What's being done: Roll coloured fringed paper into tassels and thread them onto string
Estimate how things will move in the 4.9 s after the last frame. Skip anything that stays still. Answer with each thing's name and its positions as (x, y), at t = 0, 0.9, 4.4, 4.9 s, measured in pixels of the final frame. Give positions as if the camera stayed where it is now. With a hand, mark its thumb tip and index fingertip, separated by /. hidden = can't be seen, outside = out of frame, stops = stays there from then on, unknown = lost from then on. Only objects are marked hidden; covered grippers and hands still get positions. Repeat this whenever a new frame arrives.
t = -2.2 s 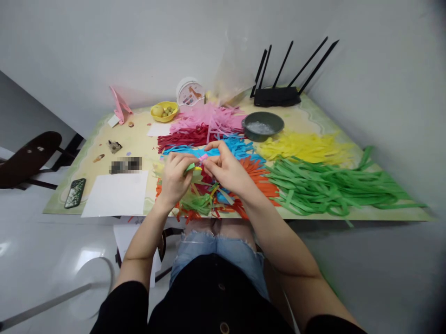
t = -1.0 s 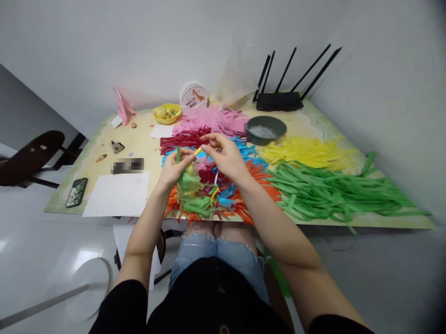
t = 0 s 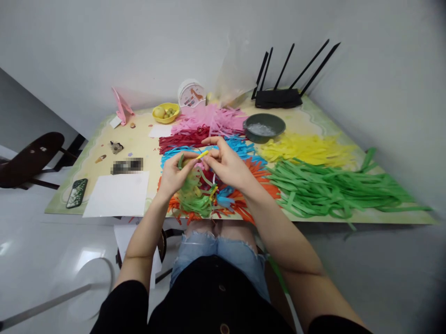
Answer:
multicoloured paper tassel garland on white string: (200, 189) (196, 184) (213, 230) (144, 239)
left hand: (198, 159)/(198, 158) (189, 156)/(187, 156) (233, 221)/(229, 224) unknown

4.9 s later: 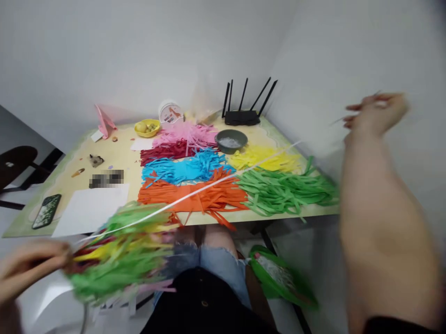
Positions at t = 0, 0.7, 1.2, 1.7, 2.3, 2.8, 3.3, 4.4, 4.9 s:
multicoloured paper tassel garland on white string: (122, 255) (168, 232) (189, 237) (188, 250) (192, 285) (184, 259) (180, 254) (133, 332) outside
right hand: (355, 109)/(347, 102) (170, 211)/(165, 201) (212, 220)/(219, 225) (214, 218)/(219, 217) (232, 330)/outside (180, 266)/(186, 279) (178, 254)/(185, 256) unknown

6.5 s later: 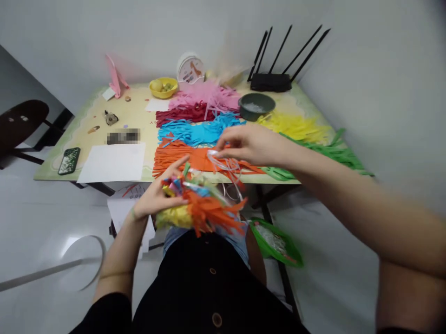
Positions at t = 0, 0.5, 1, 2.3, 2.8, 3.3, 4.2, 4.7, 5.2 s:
multicoloured paper tassel garland on white string: (197, 204) (203, 159) (221, 164) (171, 138) (149, 137) (148, 145) (156, 143) stops
white printed packaging envelope with hang tab: (125, 218) (125, 218) (125, 218) (125, 218) (125, 218) (125, 218) (125, 220) (43, 202) (211, 179)
left hand: (190, 201)/(187, 184) (197, 144)/(194, 137) (224, 157)/(221, 156) (157, 112)/(154, 112) (140, 121)/(139, 120) (133, 137)/(134, 136) (116, 229)/(112, 232) (79, 240)/(73, 250) (183, 170)/(177, 154)
right hand: (212, 159)/(218, 159) (245, 112)/(245, 116) (197, 122)/(200, 123) (155, 128)/(154, 122) (141, 122)/(143, 117) (152, 141)/(144, 135) (155, 138)/(152, 121) (163, 183)/(161, 167) (221, 186)/(221, 185)

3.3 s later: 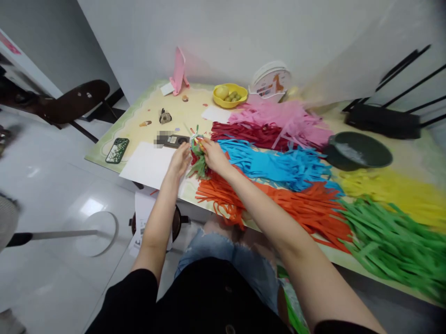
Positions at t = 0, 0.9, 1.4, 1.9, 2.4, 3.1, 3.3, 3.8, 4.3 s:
multicoloured paper tassel garland on white string: (200, 156) (209, 155) stops
white printed packaging envelope with hang tab: (150, 218) (151, 220) (94, 195) (273, 232) (260, 225) (253, 228) (267, 221) (258, 225) (258, 213)
left hand: (188, 144)/(189, 142) (139, 224)/(134, 224) (115, 250)/(106, 256) (256, 223)/(253, 198) (276, 220)/(257, 217) (277, 216)/(245, 205) (280, 206)/(267, 190) (263, 193)/(249, 198) (256, 183)/(241, 198)
right hand: (206, 152)/(198, 142) (228, 166)/(231, 143) (225, 229)/(224, 204) (296, 255)/(289, 247) (300, 244)/(289, 235) (284, 242)/(277, 226) (297, 229)/(291, 221) (331, 228)/(305, 231) (332, 227)/(311, 225)

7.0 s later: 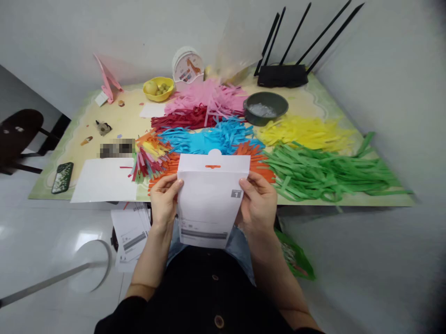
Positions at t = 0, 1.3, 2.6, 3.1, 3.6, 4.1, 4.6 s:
white printed packaging envelope with hang tab: (210, 199) (209, 223) (275, 241) (274, 254) (241, 227) (246, 228) (241, 233)
left hand: (183, 180)/(176, 176) (185, 190)/(189, 193) unknown
right hand: (240, 180)/(242, 176) (237, 191)/(227, 194) (322, 195)/(285, 182) (321, 220)/(286, 199) (259, 186)/(249, 181) (326, 208)/(308, 202) (268, 204)/(257, 204)

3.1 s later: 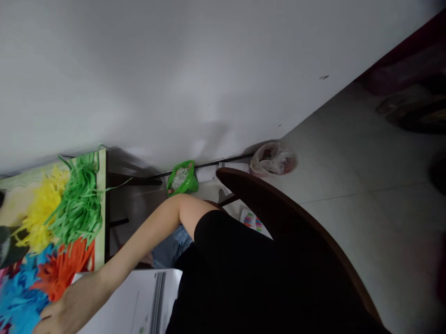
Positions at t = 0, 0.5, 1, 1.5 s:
white printed packaging envelope with hang tab: (136, 302) (121, 332) outside outside
right hand: (82, 295)/(64, 325) outside (85, 271)/(90, 271) outside

